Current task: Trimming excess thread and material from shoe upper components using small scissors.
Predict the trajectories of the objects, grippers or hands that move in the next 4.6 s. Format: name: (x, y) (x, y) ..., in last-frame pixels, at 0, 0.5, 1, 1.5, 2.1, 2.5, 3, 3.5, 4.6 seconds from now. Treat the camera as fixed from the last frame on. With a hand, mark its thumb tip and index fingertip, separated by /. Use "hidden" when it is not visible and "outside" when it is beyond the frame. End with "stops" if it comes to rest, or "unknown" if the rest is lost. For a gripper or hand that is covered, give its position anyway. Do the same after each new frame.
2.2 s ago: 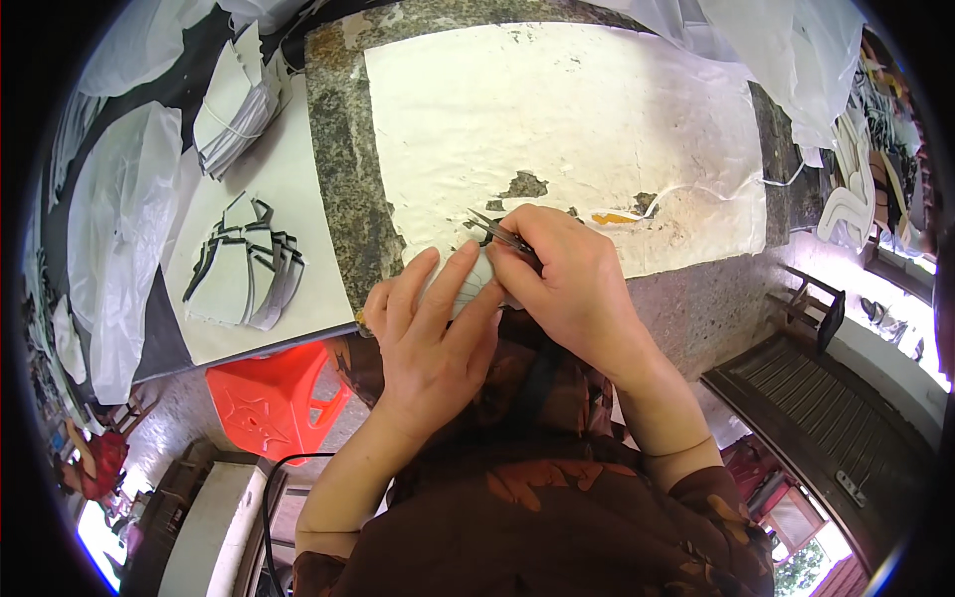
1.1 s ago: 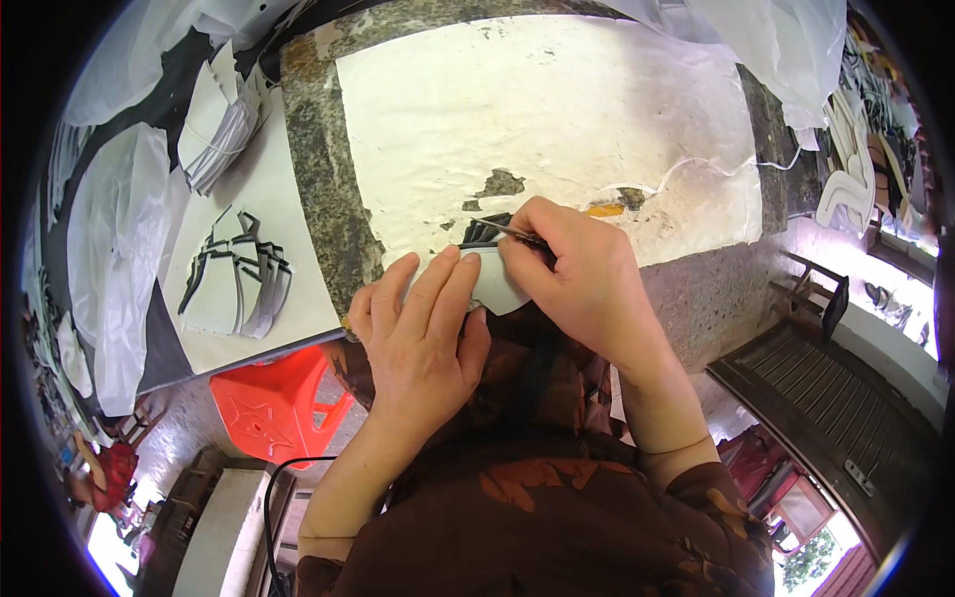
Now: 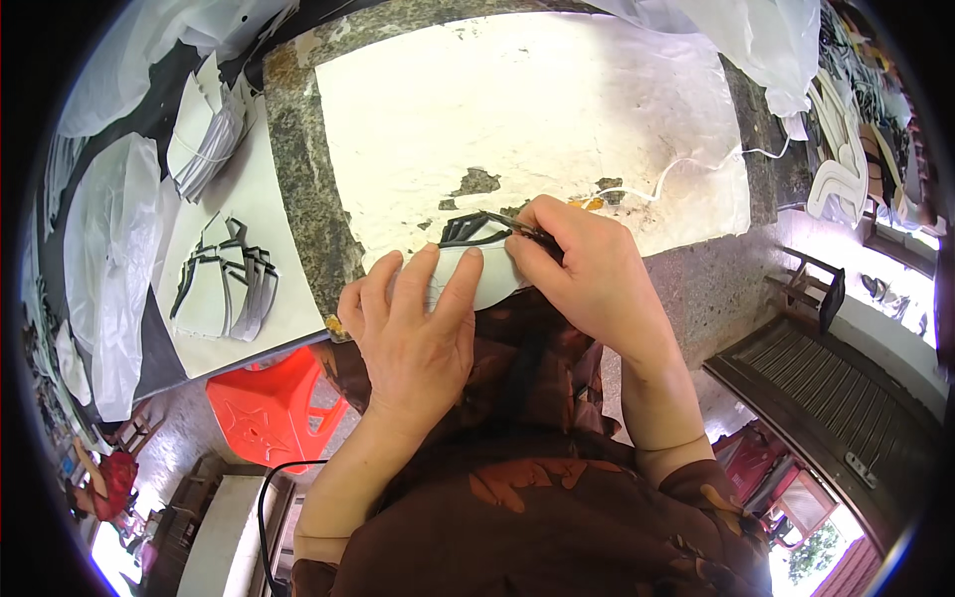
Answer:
small black thread snips: (522, 228) (529, 219) (530, 211) (551, 223) (537, 254) (536, 276) (525, 275) (516, 282) (532, 250)
pale shoe upper piece with black edge: (483, 275) (488, 271) (482, 272) (487, 270) (462, 303) (473, 333) (445, 320) (480, 326) (489, 319)
left hand: (460, 294)/(471, 259) (456, 300)/(487, 255) (455, 302)/(494, 251) (459, 291)/(444, 236) (444, 302)/(387, 199) (459, 326)/(454, 262) (437, 306)/(447, 289) (473, 305)/(484, 268) (488, 300)/(492, 263)
right hand: (520, 242)/(533, 237) (528, 234)/(541, 231) (524, 229)/(537, 223) (524, 236)/(527, 212) (509, 282)/(519, 274) (502, 313)/(510, 302) (553, 270)/(502, 254) (524, 293)/(505, 263) (508, 283)/(516, 267)

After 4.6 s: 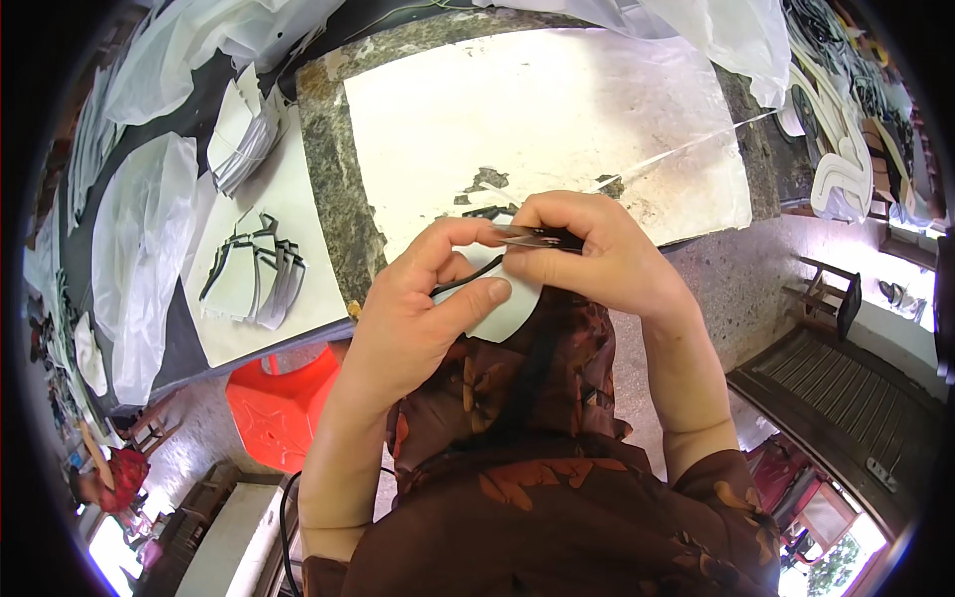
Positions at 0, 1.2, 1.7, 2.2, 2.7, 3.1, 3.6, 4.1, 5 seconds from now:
small black thread snips: (537, 237) (554, 243) (505, 337) (522, 277) (466, 250) (464, 246) (462, 248) (478, 231) (482, 225)
pale shoe upper piece with black edge: (498, 301) (239, 285) stops
pale shoe upper piece with black edge: (486, 246) (486, 246) (486, 246) (486, 246) (446, 273) (445, 273) (445, 279) (466, 272) (474, 271)
long thin white tape: (664, 155) (650, 160) (638, 191) (619, 189) (591, 156) (594, 157) (595, 158) (605, 145) (613, 150)
left hand: (497, 282)/(501, 250) (187, 287)/(178, 266) (475, 285)/(482, 259) (471, 319)/(463, 294) (459, 313)/(466, 281) (456, 312)/(464, 281) (453, 308)/(458, 282) (453, 306)/(461, 278) (458, 299)/(450, 261)
right hand: (515, 266)/(523, 254) (521, 250)/(513, 243) (515, 330)/(489, 316) (492, 295)/(496, 283) (465, 261)/(471, 247) (460, 257)/(471, 244) (462, 255)/(468, 242) (477, 236)/(489, 228) (481, 231)/(501, 225)

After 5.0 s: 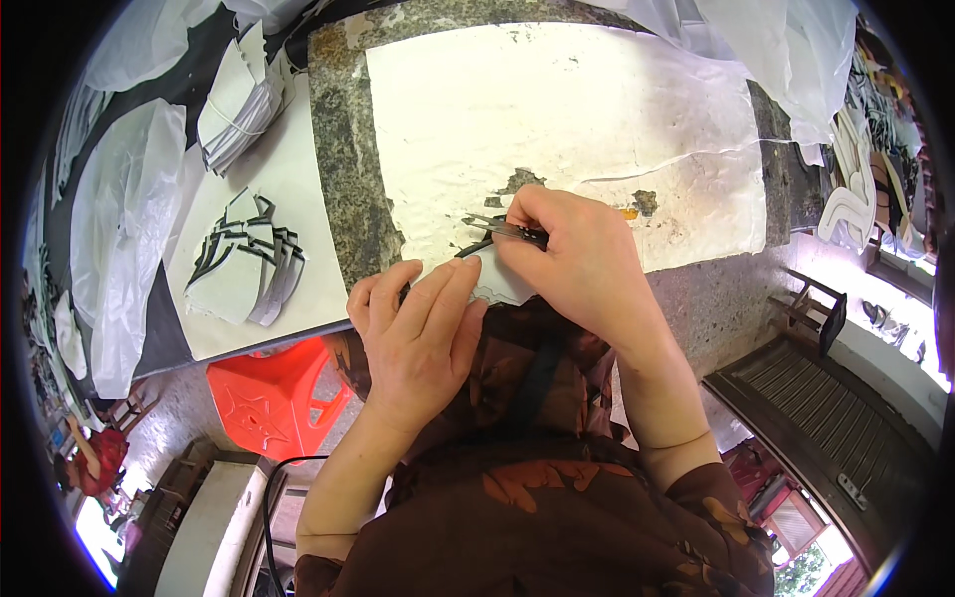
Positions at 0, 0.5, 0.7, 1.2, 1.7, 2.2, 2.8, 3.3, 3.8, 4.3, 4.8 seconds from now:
small black thread snips: (507, 228) (507, 228) (507, 228) (508, 229) (536, 220) (544, 215) (548, 211) (555, 240) (555, 258) (549, 237) (555, 240)
pale shoe upper piece with black edge: (497, 278) (500, 277) (499, 277) (502, 276) (511, 271) (519, 269) stops
long thin white tape: (657, 167) (665, 165) (666, 164) (670, 164) (683, 158) (686, 154) stops
left hand: (474, 304)/(471, 265) (475, 295)/(473, 263) (478, 294)/(473, 260) (478, 293)/(478, 256) (478, 293)/(490, 256) (476, 305)/(507, 253) (478, 301)/(514, 247) (478, 302)/(504, 255) stops
right hand: (507, 235)/(527, 230) (505, 235)/(524, 231) (506, 236)/(526, 230) (507, 237)/(528, 231) (533, 230)/(552, 225) (540, 231)/(561, 226) (539, 226)/(562, 219) (556, 247)/(553, 226) (562, 251)/(549, 232) (556, 240)/(546, 222) (568, 242)/(549, 222)

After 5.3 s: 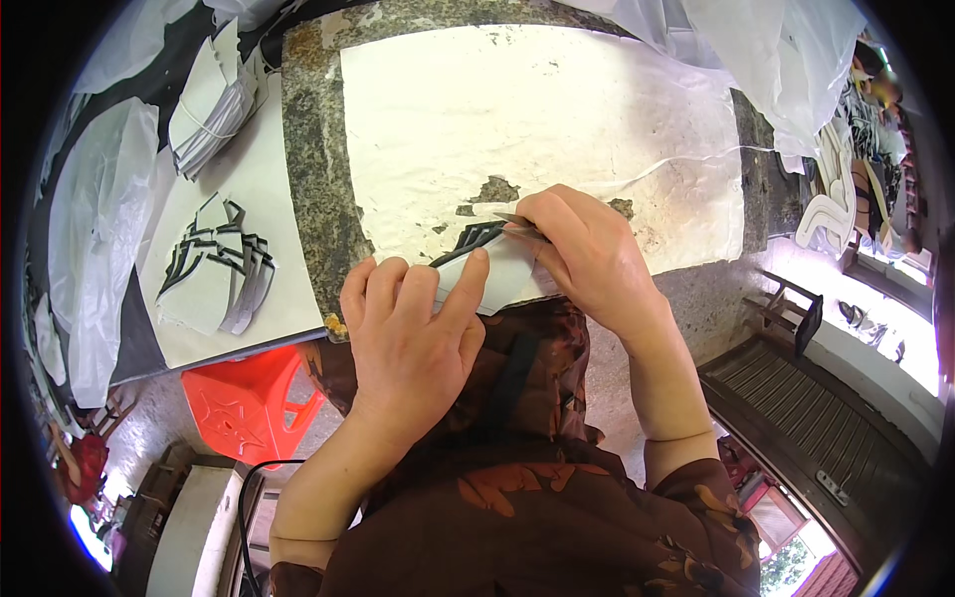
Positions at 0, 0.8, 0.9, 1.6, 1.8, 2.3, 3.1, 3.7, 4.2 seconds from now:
small black thread snips: (527, 230) (524, 211) (523, 213) (560, 242) (551, 258) (575, 264) (532, 276) (514, 288) (513, 298)
pale shoe upper piece with black edge: (498, 276) (506, 273) (507, 273) (487, 286) (490, 314) (486, 325) (461, 339) (450, 353) (472, 349)
long thin white tape: (670, 160) (676, 156) (677, 156) (688, 168) (687, 178) (694, 205) (673, 208) (678, 202) (684, 199)
left hand: (453, 309)/(480, 261) (460, 307)/(495, 246) (460, 307)/(495, 246) (484, 299)/(463, 261) (487, 298)/(464, 283) (424, 321)/(442, 299) (437, 297)/(444, 312) (444, 317)/(455, 300) (471, 307)/(484, 287)
right hand: (521, 241)/(525, 221) (516, 224)/(534, 214) (516, 225)/(534, 215) (526, 266)/(532, 243) (516, 282)/(519, 258) (533, 298)/(545, 290) (487, 310)/(496, 300) (537, 288)/(502, 271) (515, 320)/(496, 278)

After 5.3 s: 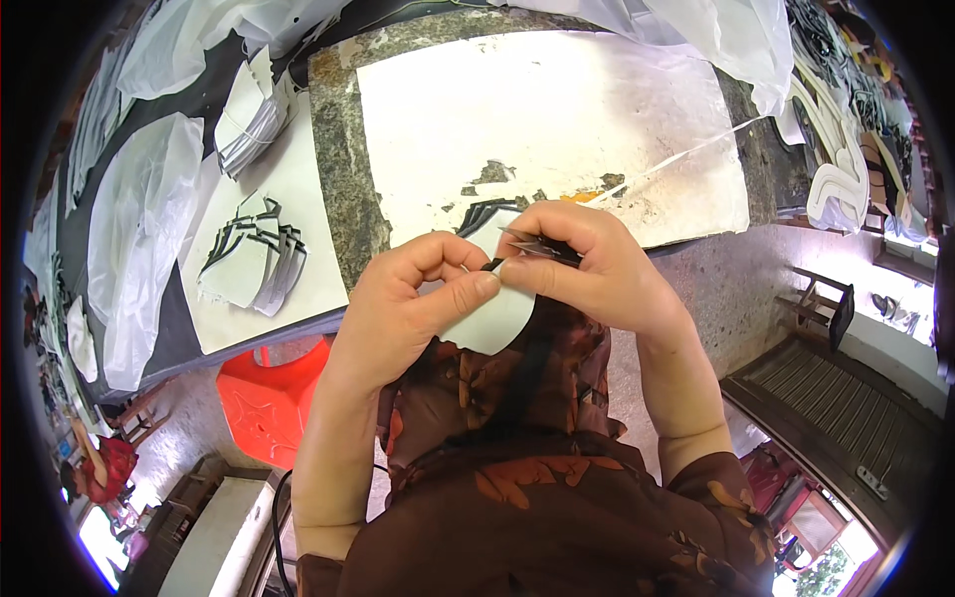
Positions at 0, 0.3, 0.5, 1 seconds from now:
small black thread snips: (540, 248) (523, 259) stops
left hand: (489, 278)/(484, 276) (485, 280)/(490, 264) (490, 280)/(494, 264) (497, 275)/(502, 263)
right hand: (507, 269)/(508, 255) (530, 268)/(526, 239) (527, 277)/(527, 243) (522, 283)/(531, 250)

